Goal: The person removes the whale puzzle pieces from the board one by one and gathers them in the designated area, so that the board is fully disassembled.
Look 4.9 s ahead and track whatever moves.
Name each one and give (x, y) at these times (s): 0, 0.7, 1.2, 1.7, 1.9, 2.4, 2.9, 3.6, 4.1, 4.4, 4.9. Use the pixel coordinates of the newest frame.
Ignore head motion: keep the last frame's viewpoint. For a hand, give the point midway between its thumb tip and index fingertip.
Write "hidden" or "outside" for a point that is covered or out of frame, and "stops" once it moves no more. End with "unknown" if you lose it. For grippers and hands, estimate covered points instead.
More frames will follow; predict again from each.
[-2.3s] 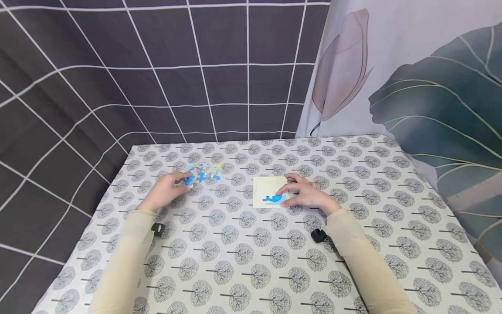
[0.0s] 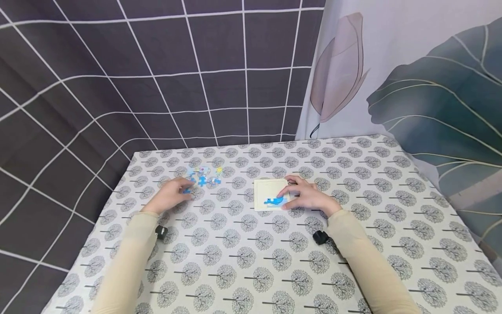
left hand: (195, 189) (236, 188) (258, 199) (271, 207) (272, 207) stops

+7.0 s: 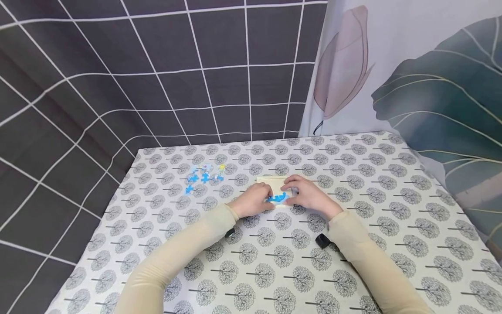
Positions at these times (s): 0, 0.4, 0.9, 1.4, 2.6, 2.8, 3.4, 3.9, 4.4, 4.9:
blue puzzle piece: (272, 199) (273, 198) (273, 199) (255, 191) (205, 187) stops
left hand: (277, 203) (277, 202) (276, 204) (257, 194) (206, 187) (204, 188) (204, 190) (205, 189) (219, 182) (239, 182)

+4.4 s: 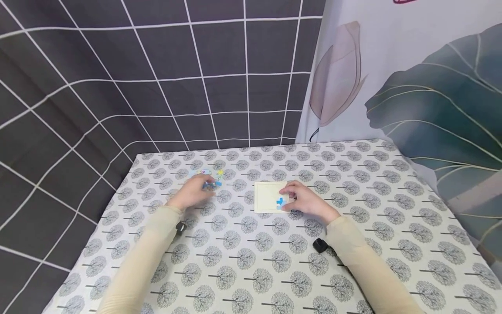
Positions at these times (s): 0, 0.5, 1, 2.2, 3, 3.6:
left hand: (217, 187) (237, 186) (257, 187) (284, 201) (285, 204) (283, 198)

